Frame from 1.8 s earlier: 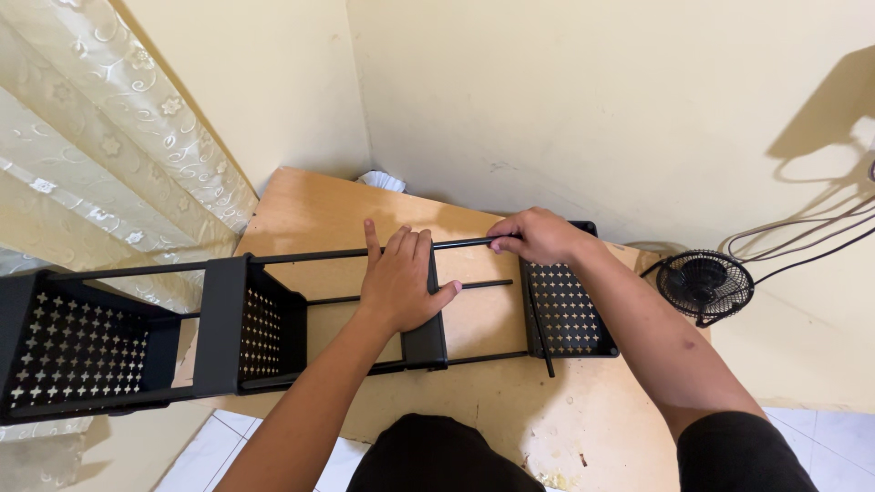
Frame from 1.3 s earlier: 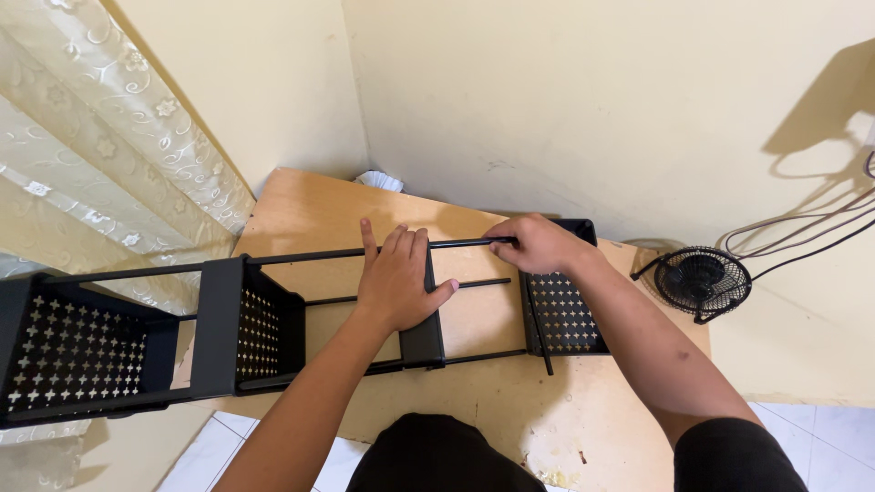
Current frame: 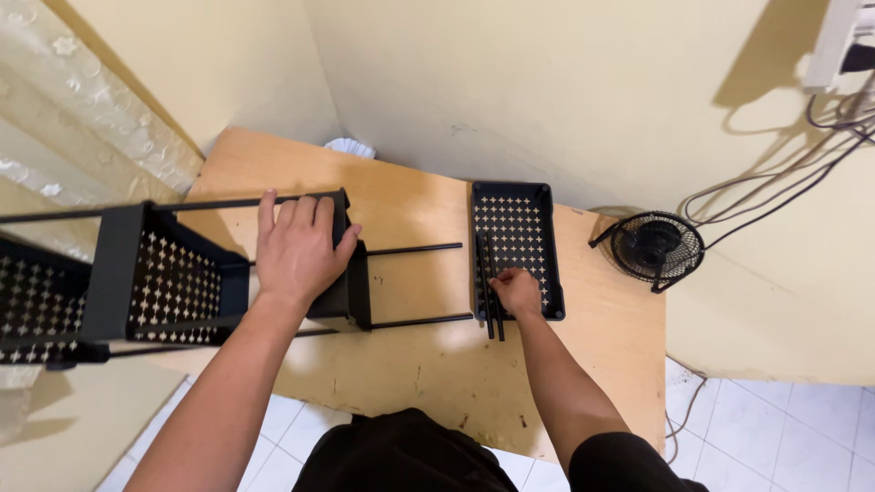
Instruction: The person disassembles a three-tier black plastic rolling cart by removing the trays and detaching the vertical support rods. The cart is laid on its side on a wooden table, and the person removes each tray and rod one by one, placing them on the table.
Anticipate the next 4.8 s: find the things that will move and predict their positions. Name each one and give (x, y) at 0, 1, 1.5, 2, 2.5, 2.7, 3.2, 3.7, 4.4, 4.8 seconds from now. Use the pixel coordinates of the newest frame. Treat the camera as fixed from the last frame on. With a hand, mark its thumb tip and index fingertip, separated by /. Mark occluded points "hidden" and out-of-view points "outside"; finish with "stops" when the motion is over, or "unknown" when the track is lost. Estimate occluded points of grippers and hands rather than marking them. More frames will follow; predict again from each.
black three-tier rolling cart: (137, 277) (122, 297) (186, 271) (179, 274) (154, 292) (154, 294) (138, 312) (139, 302) (159, 288) (172, 302)
black support rod: (414, 249) (414, 249) (414, 249) (418, 240) (403, 256) (406, 257) (389, 269) (378, 258) (389, 255) (400, 269)
left hand: (356, 230)/(327, 205) (199, 314)/(188, 306) (163, 344)/(168, 319) (159, 351)/(174, 313) (125, 361)/(140, 313) (127, 362)/(141, 317) (119, 377)/(127, 333) (145, 323)/(132, 300) (207, 311)/(141, 280) (218, 328)/(154, 294)
right hand: (492, 282)/(501, 281) (451, 313)/(460, 316) (366, 328)/(389, 301) (359, 329)/(390, 296) (351, 333)/(380, 296) (349, 341)/(377, 301) (341, 357)/(368, 304) (316, 297)/(347, 245) (333, 272)/(354, 215) (344, 286)/(364, 228)

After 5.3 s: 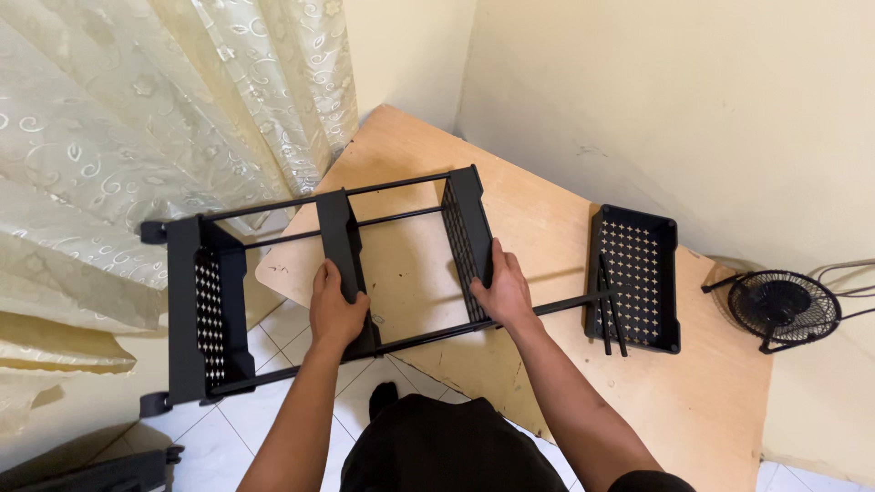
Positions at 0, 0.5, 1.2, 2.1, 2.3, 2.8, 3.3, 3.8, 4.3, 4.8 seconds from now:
black three-tier rolling cart: (339, 280) (339, 283) (349, 281) (336, 281) (334, 278) (355, 261) (353, 248) (349, 239) (360, 242) (370, 246)
black support rod: (561, 305) (561, 309) (555, 315) (575, 315) (594, 309) (629, 301) (622, 277) (617, 281) (623, 286) (621, 288)
left hand: (363, 296)/(326, 261) (343, 322)/(321, 298) (384, 372)/(347, 347) (341, 316)/(327, 285) (333, 299)/(323, 265) (346, 252)/(334, 223) (375, 199)/(350, 185) (404, 210)/(364, 172) (484, 248)/(487, 218) (549, 243)/(548, 201)
right hand: (475, 282)/(500, 238) (485, 287)/(491, 265) (491, 352)/(516, 324) (500, 314)/(529, 275) (509, 305)/(533, 259) (535, 279)/(557, 232) (528, 250)/(546, 211) (560, 284)/(566, 246) (592, 292)/(584, 279) (596, 291)/(592, 291)

